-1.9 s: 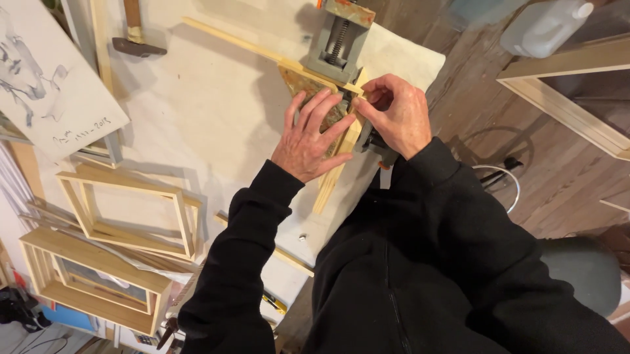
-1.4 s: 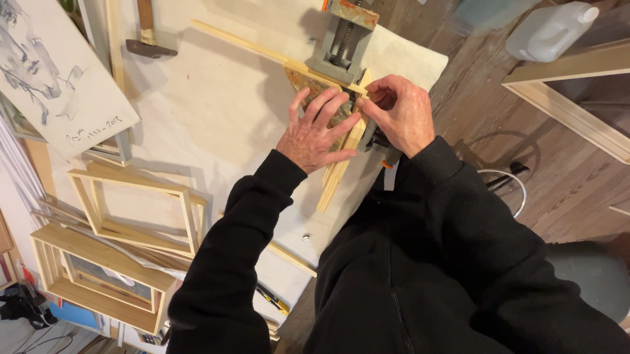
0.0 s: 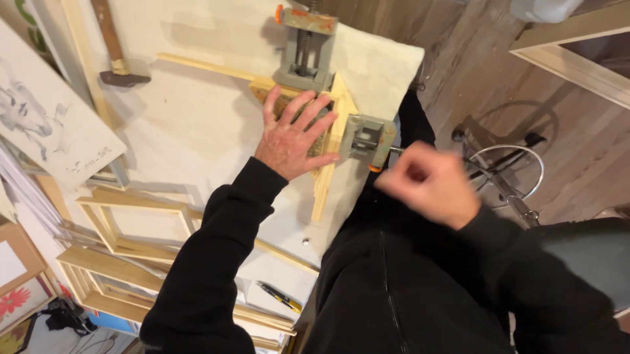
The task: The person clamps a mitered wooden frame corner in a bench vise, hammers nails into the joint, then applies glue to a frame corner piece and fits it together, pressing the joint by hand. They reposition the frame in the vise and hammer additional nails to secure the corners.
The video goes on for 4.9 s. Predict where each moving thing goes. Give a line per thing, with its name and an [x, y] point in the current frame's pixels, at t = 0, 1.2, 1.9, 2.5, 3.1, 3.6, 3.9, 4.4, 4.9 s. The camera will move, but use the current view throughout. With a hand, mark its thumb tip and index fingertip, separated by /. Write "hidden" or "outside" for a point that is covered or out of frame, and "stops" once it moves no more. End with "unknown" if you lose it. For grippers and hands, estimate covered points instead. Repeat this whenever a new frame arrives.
short wooden frame piece: [330, 162] [323, 165] [323, 165] [319, 180] [303, 192] stops
black vise screw handle: hidden [429, 169] [417, 171] [414, 175] [400, 170] stops
left hand: [340, 159]/[335, 116] [332, 159]/[328, 117] [331, 165]/[327, 122] [335, 123]/[336, 92] [325, 156]/[337, 157] [441, 185]/[427, 193] [357, 204]/[358, 177] [314, 303]/[291, 273] [284, 253]/[274, 249]
right hand: [385, 181]/[400, 180] [428, 156]/[411, 180] [408, 180]/[422, 172] [399, 187]/[415, 177] [448, 188]/[431, 151] [499, 187]/[391, 241] outside/[386, 257] [281, 351]/[257, 307] [303, 285]/[309, 286]

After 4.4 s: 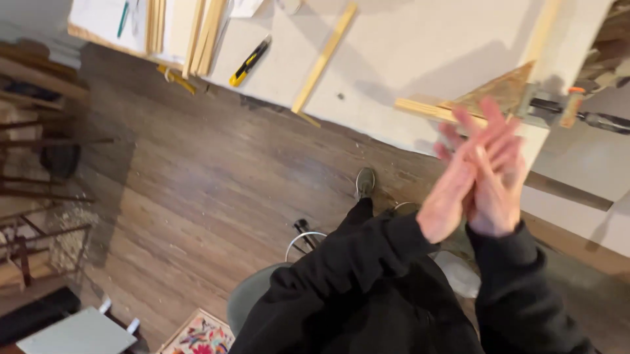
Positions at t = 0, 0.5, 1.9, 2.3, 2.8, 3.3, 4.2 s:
small round metal nail holder: [341, 96] [341, 96] hidden [380, 146] [381, 139] [373, 120] [362, 97]
small nail: hidden hidden hidden hidden [383, 138] [385, 137] [486, 162]
left hand: [465, 167]/[478, 135] [342, 87]/[347, 74] [363, 135]/[369, 138] [376, 145]/[383, 145] [375, 141]/[383, 142] [365, 132]/[372, 135] [442, 136]/[441, 128]
right hand: [475, 146]/[485, 103] [385, 130]/[379, 137] [373, 138]/[371, 125] [381, 146]/[385, 134] [381, 140]/[385, 125] [389, 143]/[390, 136] [500, 165]/[497, 161]

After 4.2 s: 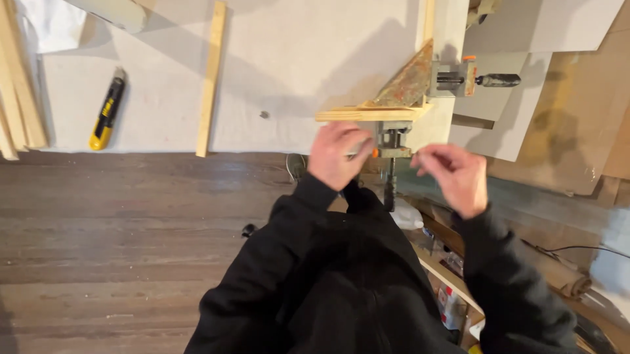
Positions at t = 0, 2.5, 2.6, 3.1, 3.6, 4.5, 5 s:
wooden-handled hammer: hidden hidden outside [494, 127] [467, 129] [486, 128] [478, 141]
left hand: [366, 139]/[364, 132] [419, 92]/[418, 86] [420, 92]/[421, 86] [425, 95]/[424, 95] [422, 101]/[421, 94] [417, 94]/[416, 92] [398, 103]/[406, 51]
right hand: [426, 155]/[423, 151] outside outside [505, 162]/[511, 136] [485, 164]/[489, 136] [498, 167]/[505, 143] [484, 181]/[484, 172]

